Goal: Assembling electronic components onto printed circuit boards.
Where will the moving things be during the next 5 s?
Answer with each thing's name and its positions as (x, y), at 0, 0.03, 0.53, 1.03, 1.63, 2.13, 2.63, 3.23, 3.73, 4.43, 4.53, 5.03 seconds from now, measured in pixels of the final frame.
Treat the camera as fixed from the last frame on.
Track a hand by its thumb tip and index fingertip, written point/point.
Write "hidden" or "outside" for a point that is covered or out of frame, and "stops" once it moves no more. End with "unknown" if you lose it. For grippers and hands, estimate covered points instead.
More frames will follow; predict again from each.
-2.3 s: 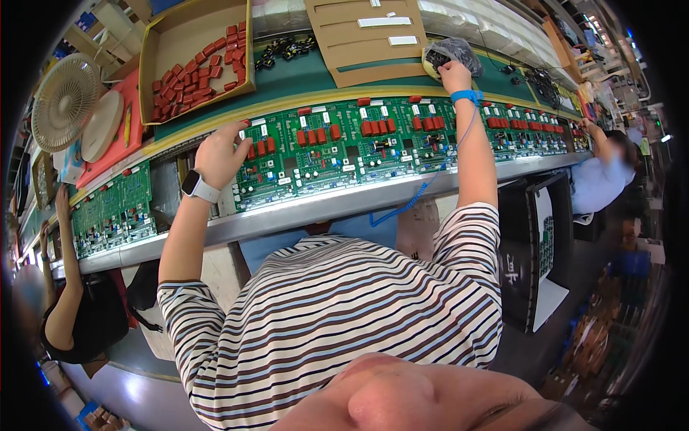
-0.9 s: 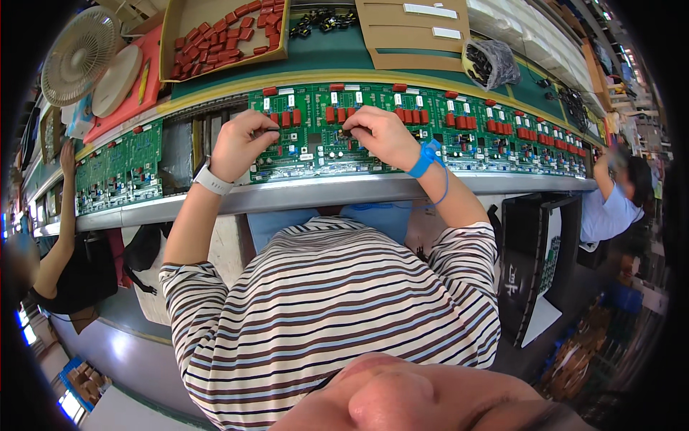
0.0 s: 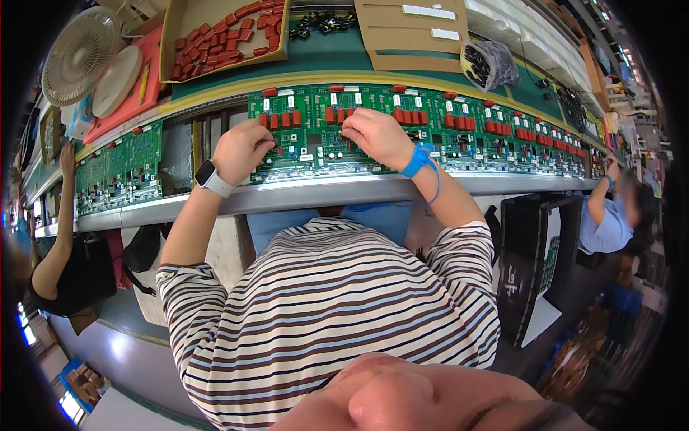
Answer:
black ring inductor: hidden hidden hidden hidden (340, 26) (371, 111) (350, 134) (347, 136) (345, 136) hidden hidden hidden
black ring inductor: hidden hidden hidden hidden hidden (332, 27) (291, 126) (293, 135) (288, 136) hidden hidden hidden
left hand: (269, 145)/(268, 140) (269, 145)/(268, 139) (271, 142)/(267, 127) (283, 82)/(281, 72) (310, 27)/(306, 28) (326, 47)/(324, 39) (290, 129)/(295, 115) (288, 141)/(290, 131) (283, 141)/(286, 132) stops
right hand: (346, 133)/(349, 129) (345, 134)/(349, 130) (341, 136)/(349, 133) (342, 63)/(344, 62) (337, 32)/(344, 28) (366, 121)/(364, 105) (361, 138)/(353, 126) (360, 138)/(355, 132) (354, 141)/(350, 131) (337, 159)/(331, 150) (336, 161)/(330, 151) (328, 166)/(323, 156)

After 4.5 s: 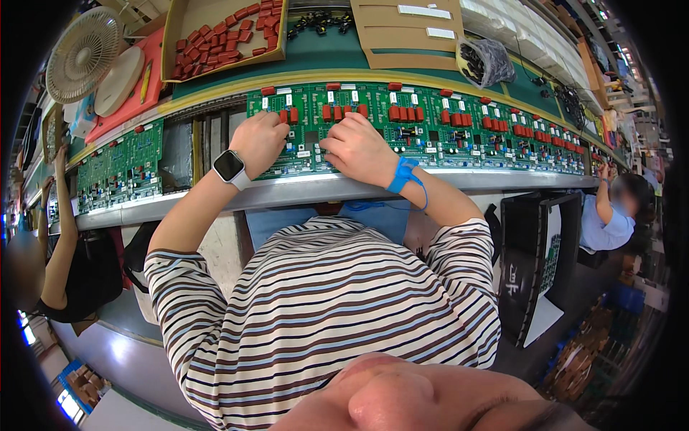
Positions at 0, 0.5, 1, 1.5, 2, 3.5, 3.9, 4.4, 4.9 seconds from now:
green circuit board panel: (129, 165) (129, 165) (129, 165) (138, 168) (177, 149) (239, 135) stops
white rectangular component: hidden hidden hidden hidden hidden hidden outside (262, 73) (211, 90)
white rectangular component: hidden hidden hidden hidden hidden hidden hidden (265, 77) (211, 95)
left hand: (279, 141)/(282, 132) (280, 141)/(283, 134) (269, 139)/(273, 119) (117, 157)/(107, 167) (138, 155)/(131, 152) (200, 153)/(194, 142) (199, 139)/(193, 123) (254, 73)/(264, 66) (202, 86)/(214, 80)
right hand: (331, 158)/(325, 147) (324, 162)/(318, 152) (298, 170)/(292, 161) (254, 203)/(244, 184) (255, 197)/(254, 178) outside outside (266, 79)/(257, 64) (405, 27)/(409, 26)

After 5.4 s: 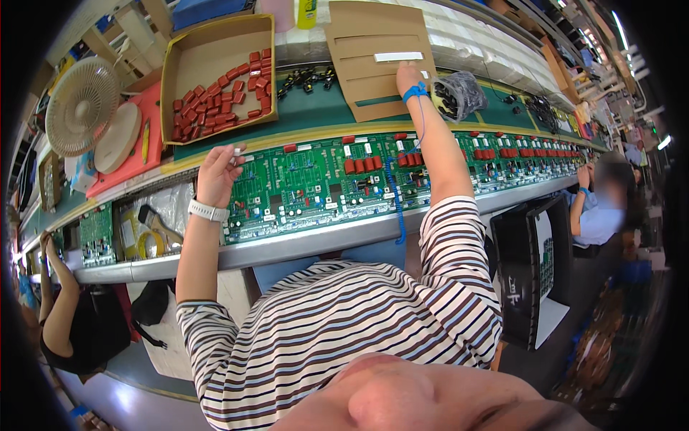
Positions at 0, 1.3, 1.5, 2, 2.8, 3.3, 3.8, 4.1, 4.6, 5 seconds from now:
green circuit board panel: (389, 175) (389, 175) (389, 175) (389, 175) (389, 175) (389, 175) (389, 175) (389, 175) (389, 175) (417, 166)
green circuit board panel: (274, 192) (274, 192) (274, 192) (274, 192) (274, 192) (274, 192) (274, 192) (274, 192) (275, 190) (308, 186)
white rectangular component: (237, 153) (283, 158) (284, 160) (284, 160) (286, 161) (291, 160) (292, 161) (292, 161) (292, 161) hidden
white rectangular component: hidden (337, 133) (311, 147) (319, 143) (317, 151) (317, 154) (316, 156) (316, 156) (313, 155) hidden
left hand: (228, 147)/(231, 146) (286, 164)/(283, 153) (287, 163)/(283, 154) (286, 164)/(283, 156) (287, 167)/(285, 159) (293, 165)/(291, 156) (278, 156)/(270, 144) (228, 157)/(213, 161) (231, 159)/(216, 167) (259, 161)/(244, 168)
right hand: (402, 69)/(402, 68) (336, 136)/(331, 126) (308, 153)/(310, 145) (315, 148)/(321, 141) (317, 156)/(317, 147) (321, 157)/(317, 149) (321, 159)/(318, 151) (318, 161)/(317, 152) (316, 159)/(315, 150) (317, 153)/(314, 147)

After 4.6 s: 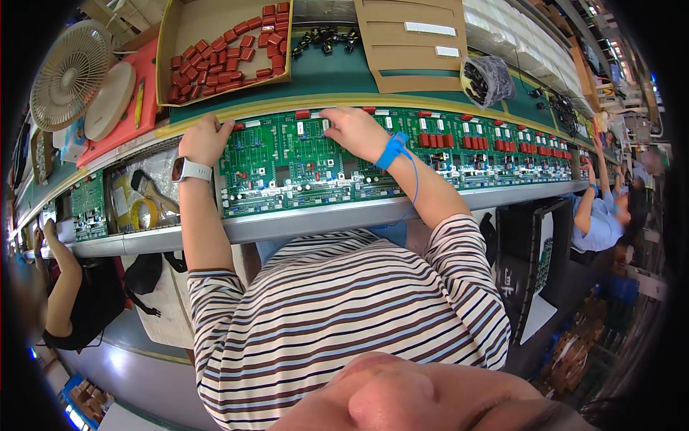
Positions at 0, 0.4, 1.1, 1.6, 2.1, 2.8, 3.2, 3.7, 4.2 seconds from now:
green circuit board panel: (409, 152) (439, 151) stops
green circuit board panel: (281, 162) (317, 159) stops
white rectangular component: hidden (333, 119) (305, 125) (304, 126) stops
white rectangular component: hidden hidden (263, 122) (265, 119) (265, 120) (270, 131) stops
left hand: (232, 123)/(215, 132) (263, 127)/(246, 133) (267, 125)/(263, 108) (274, 126)/(267, 113) (267, 127)/(265, 110) (270, 138)/(268, 127) stops
right hand: (328, 129)/(328, 119) (330, 123)/(327, 116) (305, 130)/(306, 123) (304, 131)/(306, 123) (309, 136)/(306, 123) (304, 129)/(304, 121) (256, 64)/(255, 61) (246, 80)/(255, 72) (252, 74)/(254, 73)

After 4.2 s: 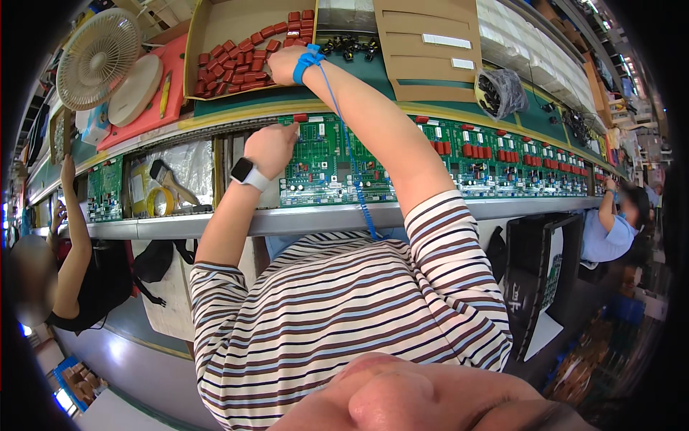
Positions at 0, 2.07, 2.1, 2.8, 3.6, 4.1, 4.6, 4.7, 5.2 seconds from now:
white rectangular component: (296, 130) hidden hidden (275, 133) stops
red film capacitor: (267, 71) (333, 141) (332, 141) (336, 147) stops
red film capacitor: hidden (299, 131) (298, 134) (300, 148) stops
red film capacitor: hidden hidden hidden (255, 80) (285, 94) (341, 134) (353, 141) (352, 142) (351, 146)
left hand: (291, 136)/(290, 128) (296, 130)/(296, 117) (296, 133)/(296, 122) (299, 157)/(299, 144) (302, 155)/(299, 145) (303, 154)/(300, 144) (286, 89)/(282, 76) (273, 77)/(263, 71) (256, 94)/(248, 88)
right hand: (277, 74)/(280, 73) (342, 151)/(343, 149) (342, 151)/(343, 149) (252, 85)/(256, 78) (288, 98)/(281, 88) (345, 137)/(337, 125) (356, 148)/(352, 135) (355, 151)/(352, 139) (354, 154)/(353, 142)

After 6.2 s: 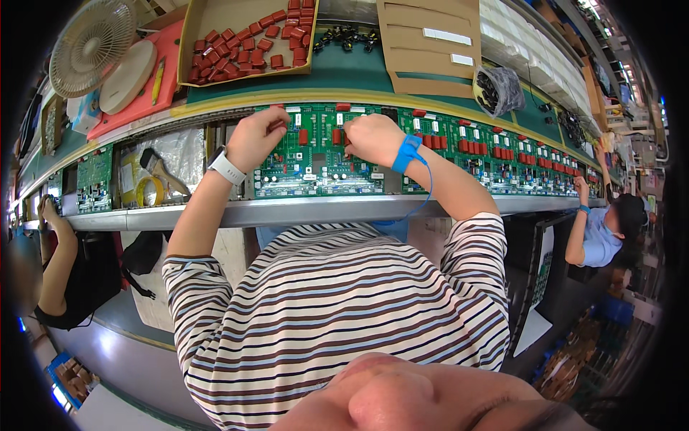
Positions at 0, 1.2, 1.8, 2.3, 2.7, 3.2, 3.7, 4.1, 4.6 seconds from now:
red film capacitor: (280, 125) (292, 136) (298, 137) stops
red film capacitor: hidden (263, 55) (340, 97) (373, 136) (369, 137) (364, 137) stops
red film capacitor: hidden hidden (266, 44) (267, 48) (274, 90) (272, 127) (274, 138) (275, 137) (288, 136)
left hand: (283, 130)/(283, 116) (288, 145)/(288, 134) (273, 65)/(271, 56) (267, 56)/(261, 47) (277, 94)/(273, 85) (270, 135)/(273, 119) (272, 147)/(272, 135) (274, 146)/(273, 135) (282, 119)/(274, 110)
right hand: (349, 147)/(356, 136) (265, 71)/(269, 61) (333, 105)/(330, 90) (374, 144)/(370, 129) (368, 145)/(368, 130) (367, 145)/(368, 135) (303, 89)/(300, 86) (258, 67)/(264, 61) (258, 55)/(261, 53)

